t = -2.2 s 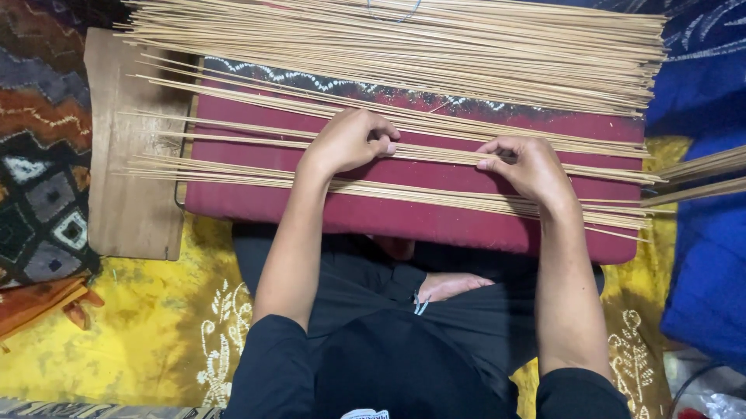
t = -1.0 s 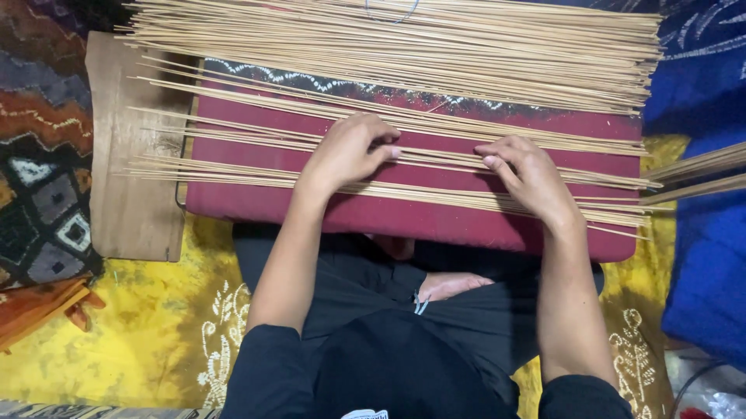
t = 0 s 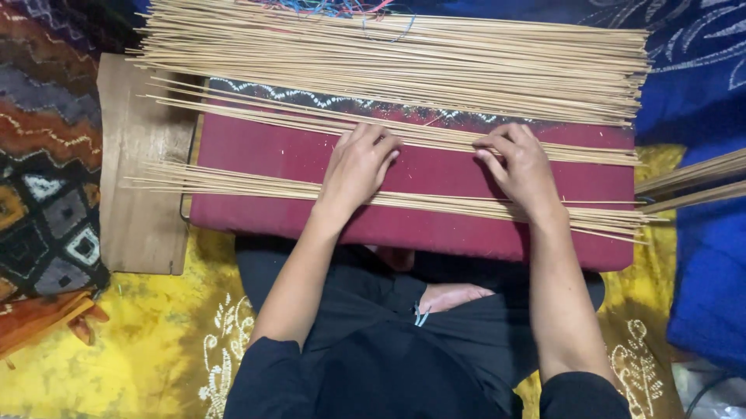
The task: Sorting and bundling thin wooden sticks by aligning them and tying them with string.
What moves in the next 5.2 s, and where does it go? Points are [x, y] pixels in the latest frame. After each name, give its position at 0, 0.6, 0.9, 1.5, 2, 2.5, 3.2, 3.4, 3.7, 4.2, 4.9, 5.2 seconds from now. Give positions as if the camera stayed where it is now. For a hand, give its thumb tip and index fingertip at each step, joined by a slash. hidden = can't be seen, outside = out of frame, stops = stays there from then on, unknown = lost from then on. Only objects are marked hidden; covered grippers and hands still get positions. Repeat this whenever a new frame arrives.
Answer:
small bunch of thin wooden sticks: [401, 133] [398, 133] [399, 125] [402, 149] [395, 154] stops
left hand: [395, 154]/[400, 146] [406, 134]/[404, 128] [407, 121]/[408, 118] [390, 150]/[393, 145] [367, 151]/[370, 142] [373, 162]/[381, 165] [371, 158]/[377, 167] [372, 157]/[379, 164] [377, 158]/[381, 152] [381, 156]/[386, 151] [376, 155]/[384, 151] [379, 158]/[381, 153]
right hand: [479, 156]/[478, 146] [464, 147]/[472, 136] [472, 134]/[473, 129] [475, 164]/[472, 154] [481, 174]/[477, 157] [484, 176]/[480, 172] [480, 175]/[483, 170] [481, 176]/[484, 172] [486, 164]/[487, 161] [478, 174]/[476, 163] [466, 174]/[469, 145] [467, 175]/[473, 164]

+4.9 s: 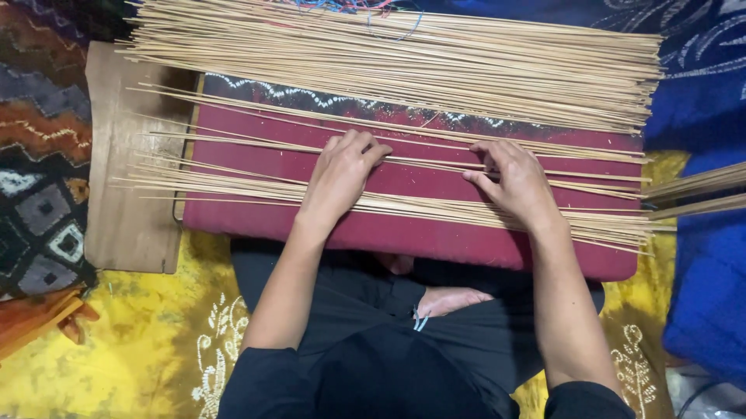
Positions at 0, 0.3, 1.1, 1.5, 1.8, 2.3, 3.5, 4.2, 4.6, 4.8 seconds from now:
small bunch of thin wooden sticks: [396, 161] [396, 160] [395, 196] hidden hidden hidden hidden hidden hidden hidden
small bunch of thin wooden sticks: [394, 127] [394, 127] [394, 127] [396, 128] [398, 124] [395, 152] [390, 147] [391, 151] [392, 152] [393, 161]
left hand: [378, 158]/[386, 154] [380, 161]/[383, 156] [380, 209]/[380, 183] [407, 135]/[406, 125] [409, 131]/[406, 125] [388, 152]/[394, 147] [380, 149]/[393, 140] [372, 149]/[378, 137] [362, 151]/[362, 151] [354, 156]/[354, 159]
right hand: [468, 178]/[472, 149] [470, 179]/[476, 167] [489, 190]/[486, 178] [472, 140]/[478, 133] [474, 147]/[477, 130] [489, 168]/[483, 159] [495, 166]/[483, 149] [506, 167]/[508, 159] [502, 169]/[507, 165] [512, 176]/[514, 172]

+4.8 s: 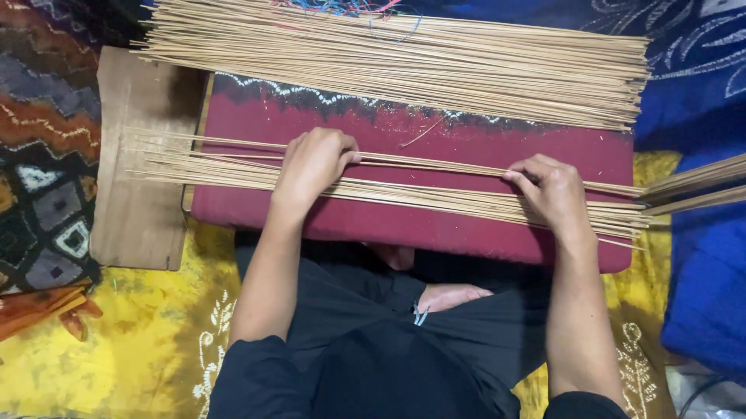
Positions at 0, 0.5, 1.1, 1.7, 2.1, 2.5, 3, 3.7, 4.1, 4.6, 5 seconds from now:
bundle of thin wooden sticks: [392, 194] [395, 189] [389, 161] stops
small bunch of thin wooden sticks: [390, 161] [395, 185] hidden hidden hidden hidden hidden hidden hidden hidden hidden
single thin wooden stick: hidden hidden hidden hidden hidden hidden [415, 66] [402, 54] [394, 32] [412, 32] [425, 26]
left hand: [354, 158]/[354, 161] [367, 213]/[370, 176] [398, 134]/[398, 121] [425, 57]/[425, 62] [427, 62]/[421, 60] [408, 41]/[414, 38] [439, 69]/[447, 67] [408, 50]/[420, 47] [386, 36]/[401, 36] [406, 41]/[417, 40] [399, 35]/[409, 33]
right hand: [508, 178]/[510, 175] [491, 221]/[492, 192] [495, 122]/[493, 115] [478, 75]/[488, 63] [497, 65]/[502, 62] [493, 47]/[499, 49] [463, 71]/[460, 68] [484, 56]/[482, 51] [496, 46]/[496, 37] [489, 54]/[483, 47] [502, 48]/[500, 43]

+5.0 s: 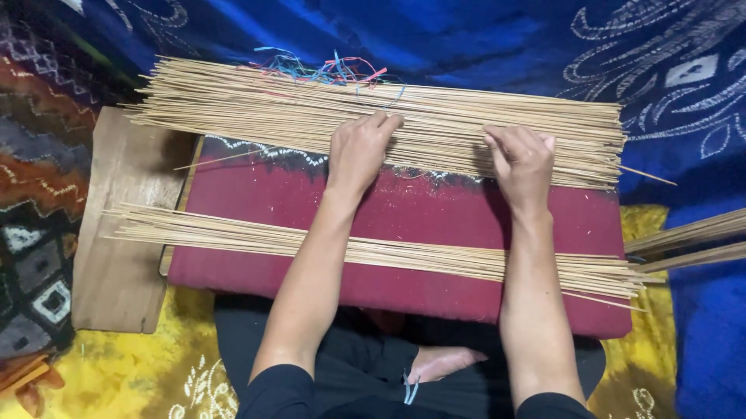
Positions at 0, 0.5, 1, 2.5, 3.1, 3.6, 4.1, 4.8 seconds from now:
single thin wooden stick: [414, 119] [471, 147] [482, 161] [489, 165] [423, 137] [414, 147] [375, 142] [285, 140]
left hand: [389, 127]/[399, 125] [397, 130]/[405, 126] [407, 133]/[415, 131] [382, 134]/[393, 132] [382, 138]/[390, 131] [398, 142]/[401, 140] [421, 156]/[416, 152] [401, 143]/[400, 144]
right hand: [486, 139]/[484, 134] [472, 155]/[463, 148] [468, 160]/[460, 152] [468, 161]/[458, 152] [482, 156]/[470, 148] [479, 159]/[466, 154] [458, 164]/[452, 160] [465, 159]/[459, 155]

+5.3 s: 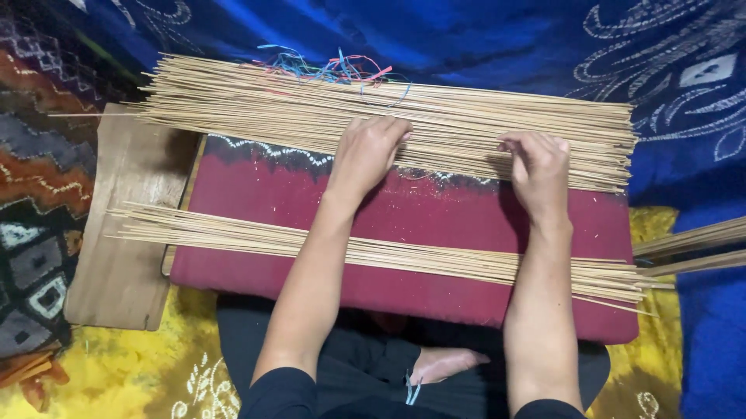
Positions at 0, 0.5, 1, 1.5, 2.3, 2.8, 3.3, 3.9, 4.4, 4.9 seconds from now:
bundle of thin wooden sticks: [378, 255] [378, 255] [378, 255] [401, 256] [401, 273] [394, 306] [357, 234] [700, 169] [542, 117] [573, 102]
single thin wooden stick: [332, 126] [388, 142] [398, 245] hidden hidden hidden hidden hidden hidden hidden
left hand: [404, 135]/[407, 132] [376, 142]/[380, 140] [341, 244]/[349, 244] [366, 279]/[360, 254] [368, 293]/[358, 282] [357, 315]/[346, 315] [326, 241]/[327, 242] [506, 319]/[513, 243] [473, 252]/[467, 249] [482, 247]/[475, 231]
right hand: [509, 143]/[498, 143] [521, 159]/[510, 157] [540, 266]/[528, 263] [511, 288]/[516, 265] [510, 303]/[528, 286] [494, 333]/[524, 318] [510, 284]/[527, 285] [642, 185]/[611, 221] [447, 204]/[459, 234] [514, 158]/[527, 186]

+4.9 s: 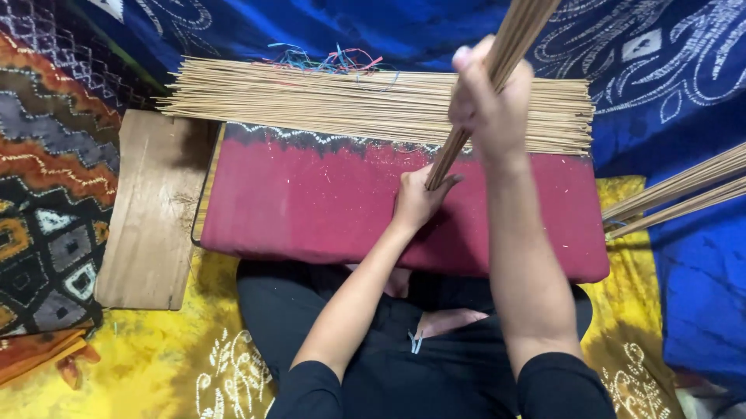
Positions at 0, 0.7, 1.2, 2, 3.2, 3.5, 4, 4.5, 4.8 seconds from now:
bundle of thin wooden sticks: [513, 41] [507, 52] [508, 70] [335, 204] [407, 203] stops
left hand: [458, 179]/[452, 168] [463, 179]/[444, 186] [453, 192]/[443, 191] [416, 209]/[418, 210] [332, 214]/[334, 194] [321, 208]/[331, 189] [322, 201]/[314, 177] [160, 172]/[168, 164] [180, 169]/[191, 166]
right hand: [460, 58]/[472, 79] [460, 66]/[471, 101] [422, 143]/[431, 167] [473, 225]/[481, 223] [527, 221]/[535, 202] [529, 231]/[535, 199] [567, 210]/[574, 197] [668, 209]/[635, 196] [643, 207]/[616, 198]

